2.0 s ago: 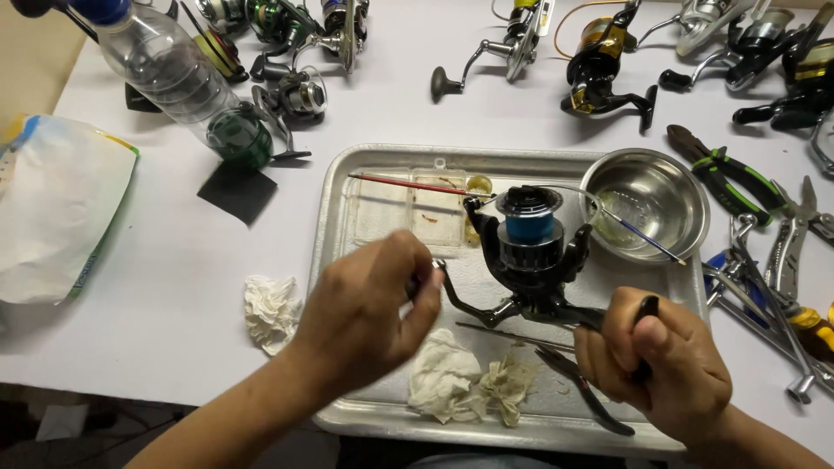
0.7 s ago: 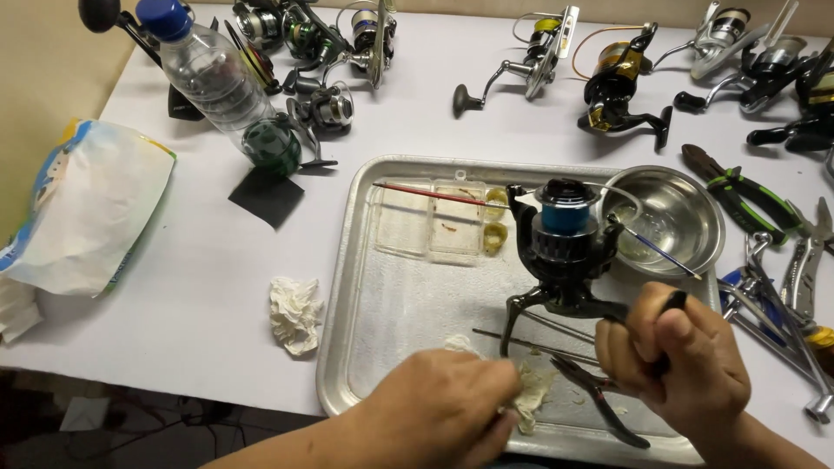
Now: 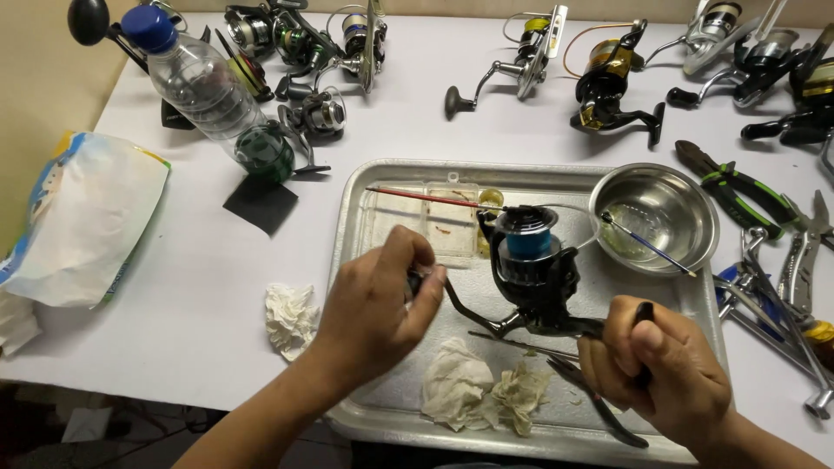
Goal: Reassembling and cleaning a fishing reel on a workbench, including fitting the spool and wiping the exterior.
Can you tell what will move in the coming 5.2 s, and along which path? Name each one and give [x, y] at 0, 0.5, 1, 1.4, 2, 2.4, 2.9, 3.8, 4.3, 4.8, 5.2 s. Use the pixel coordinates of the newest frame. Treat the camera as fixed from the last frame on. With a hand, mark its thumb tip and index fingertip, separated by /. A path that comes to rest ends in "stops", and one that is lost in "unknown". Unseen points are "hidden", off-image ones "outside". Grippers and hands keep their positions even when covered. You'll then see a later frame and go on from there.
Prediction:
black spinning reel with blue line: [532, 281] [539, 287] [543, 282] [556, 265] [550, 277] [569, 261] [547, 280] [557, 266] [563, 267] [560, 263] [558, 255]
left hand: [436, 275]/[426, 275] [444, 290]/[431, 285] [465, 305]/[453, 314] [543, 436]/[513, 426] [517, 365]/[492, 375] [513, 406]/[488, 407] [446, 280]/[431, 279] [445, 264]/[428, 254] [509, 367]/[498, 348] [525, 411]/[496, 401] [478, 363]/[460, 353]
right hand: [643, 332]/[629, 371] [648, 341]/[633, 382] [644, 342]/[634, 382] [654, 332]/[638, 370] [640, 334]/[629, 374] [675, 319]/[649, 359] [633, 328]/[622, 369] [642, 331]/[629, 368] [635, 332]/[628, 368] [639, 337]/[630, 370] [680, 337]/[653, 371]

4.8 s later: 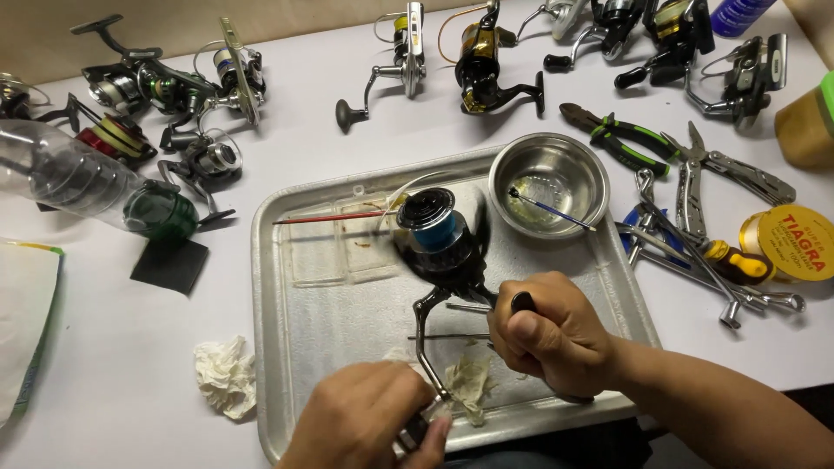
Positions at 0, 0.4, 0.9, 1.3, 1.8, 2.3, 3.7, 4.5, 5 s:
black spinning reel with blue line: [447, 261] [451, 251] [457, 257] [448, 266] [446, 264] [451, 259] [462, 232] [461, 234] [467, 238]
left hand: [450, 413]/[422, 410] [415, 371]/[397, 366] [393, 337]/[376, 342] [351, 288]/[336, 292] [364, 311]/[353, 322] [389, 328]/[379, 345] [452, 342]/[452, 311] [420, 374]/[407, 376] [438, 383]/[425, 388]
right hand: [513, 320]/[527, 349] [542, 313]/[541, 346] [541, 310]/[546, 344] [510, 317]/[525, 351] [516, 325]/[530, 353] [526, 317]/[536, 349] [513, 358]/[508, 363] [541, 285]/[537, 323] [542, 283]/[537, 322]

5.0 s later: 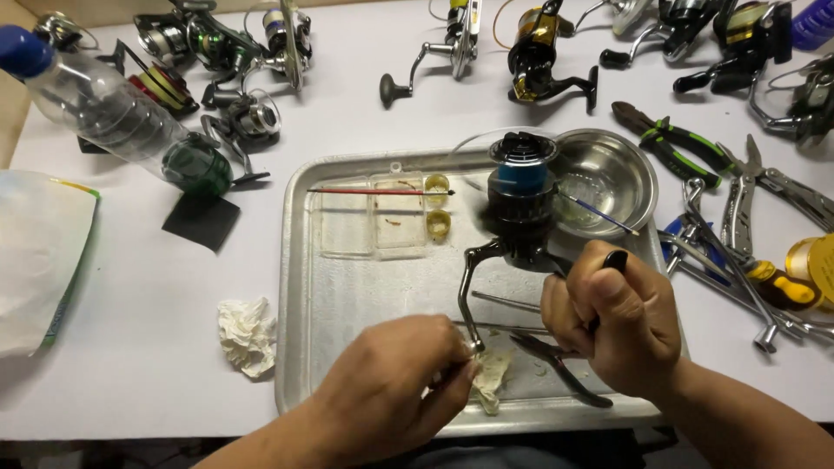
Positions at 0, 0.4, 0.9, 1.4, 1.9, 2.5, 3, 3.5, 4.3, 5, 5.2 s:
black spinning reel with blue line: [523, 221] [518, 216] [479, 252] [513, 204] [451, 253] [369, 227] [375, 241] [368, 250] [404, 252] [381, 240] [373, 238]
crumpled white tissue: [439, 391] [439, 391] [439, 391] [439, 391] [439, 391] [399, 370] [499, 316] [432, 348] [419, 246] [399, 264] [406, 249]
left hand: [474, 365]/[459, 369] [355, 219]/[352, 201] [425, 269]/[431, 231] [460, 271]/[476, 230] [449, 292]/[504, 268] [377, 244]/[415, 217] [412, 265]/[425, 231] [425, 258]/[413, 256] [424, 265]/[445, 285] [358, 251]/[437, 265] [356, 247]/[430, 239]
right hand: [605, 274]/[586, 316] [619, 271]/[603, 315] [587, 296]/[581, 336] [683, 240]/[634, 305] [606, 213]/[601, 287] [394, 402]/[426, 388] [532, 308]/[529, 314] [445, 337]/[468, 331] [445, 272]/[437, 254] [431, 285]/[408, 255] [426, 275]/[419, 254]

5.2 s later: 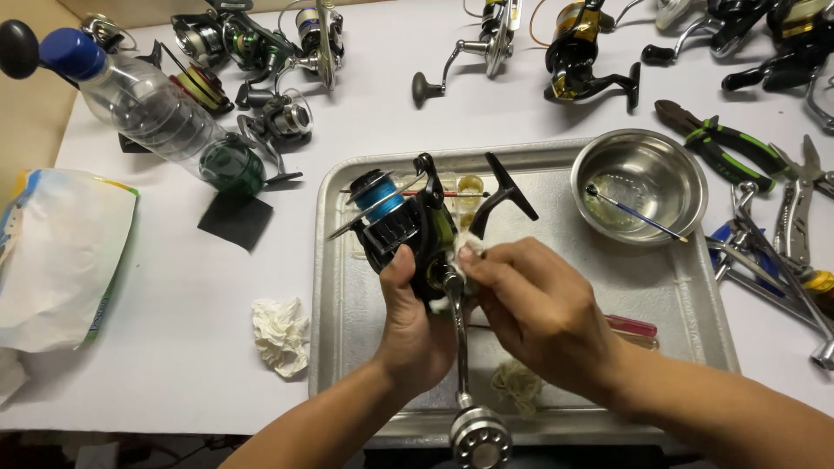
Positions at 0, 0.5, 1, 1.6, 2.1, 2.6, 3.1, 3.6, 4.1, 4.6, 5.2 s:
black spinning reel with blue line: [417, 241] [405, 242] [421, 251] [413, 246] [440, 273] [451, 264] [451, 257] [457, 260] [435, 272] [472, 301] [488, 327]
crumpled white tissue: [464, 257] [428, 294] [473, 250] [464, 258] [494, 275] [525, 291] [542, 264] [503, 254] [574, 227] [558, 323] [563, 330]
left hand: [400, 251]/[473, 243] [400, 254]/[485, 246] [416, 263]/[462, 233] [400, 261]/[461, 235] [456, 287]/[472, 255] [431, 258]/[500, 268] [437, 258]/[487, 289] [478, 277]/[475, 251] [477, 289]/[442, 233] [498, 304]/[473, 247] [489, 292]/[499, 270]
right hand: [475, 281]/[468, 260] [441, 321]/[427, 304] [475, 256]/[480, 237] [478, 275]/[474, 263] [493, 253]/[507, 242] [499, 280]/[545, 281] [491, 258]/[512, 248] [501, 248]/[497, 259] [600, 237]/[629, 253] [559, 280]/[535, 256] [558, 311]/[562, 307]

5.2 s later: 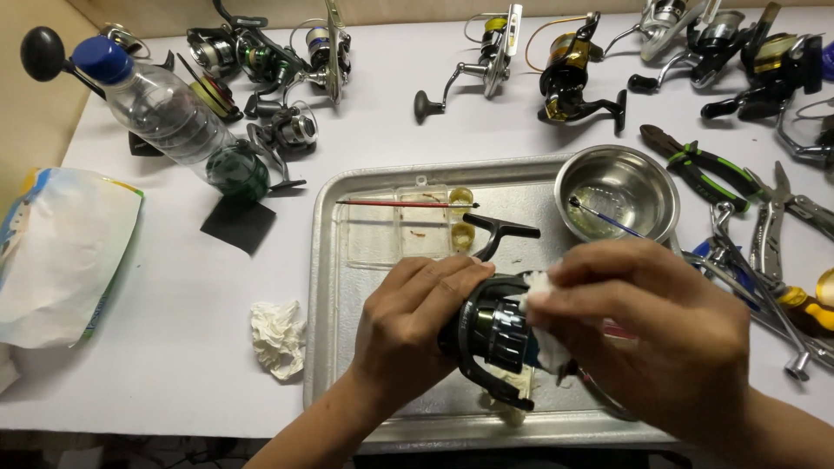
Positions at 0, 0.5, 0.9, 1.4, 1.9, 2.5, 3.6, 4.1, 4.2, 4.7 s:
black spinning reel with blue line: [478, 326] [493, 324] [494, 325] [493, 327] [494, 344] [483, 301] [459, 264] [456, 255] [451, 266] [449, 265]
crumpled white tissue: [545, 319] [490, 361] [518, 333] [555, 297] [573, 292] [555, 277] [448, 270] [437, 310] [456, 309] [453, 302]
left hand: [480, 293]/[490, 272] [479, 298]/[502, 280] [489, 297]/[504, 281] [488, 290]/[499, 279] [481, 302]/[492, 284] [494, 348]/[442, 267] [419, 235]/[460, 218] [403, 237]/[445, 216] [396, 236]/[438, 218] [410, 249]/[436, 228]
right hand: [542, 307]/[546, 304] [501, 401]/[503, 395] [517, 407]/[506, 405] [534, 413]/[530, 413] [551, 270]/[576, 262] [529, 297]/[529, 279] [465, 280]/[458, 286] [468, 337]/[449, 322] [486, 333]/[464, 320] [471, 321]/[455, 309]

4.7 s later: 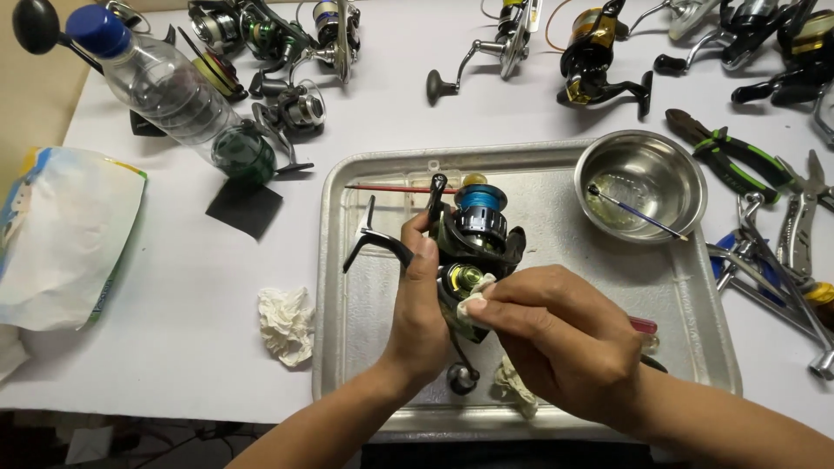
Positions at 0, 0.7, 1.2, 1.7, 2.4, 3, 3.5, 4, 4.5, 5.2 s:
black spinning reel with blue line: [467, 258] [504, 304] [483, 284] [462, 250] [456, 246] [467, 259] [454, 253] [450, 251] stops
crumpled white tissue: [474, 300] [488, 249] [464, 248] [507, 259] [492, 266] [497, 236] [498, 228] [488, 260] [463, 260] [512, 227]
left hand: [426, 241]/[453, 219] [495, 284]/[506, 245] [463, 259]/[478, 239] [426, 234]/[462, 231] [417, 223]/[486, 230] [428, 235]/[493, 233] [411, 236]/[481, 218] [410, 231]/[485, 233] [408, 235]/[481, 235] [419, 227]/[484, 238]
right hand: [493, 320]/[476, 307] [487, 237]/[478, 226] [488, 261]/[485, 268] [520, 297]/[529, 295] [518, 298]/[520, 300] [523, 294]/[511, 273] [511, 246]/[516, 236] [506, 266]/[507, 259] [483, 273]/[478, 242] [536, 247]/[540, 237]

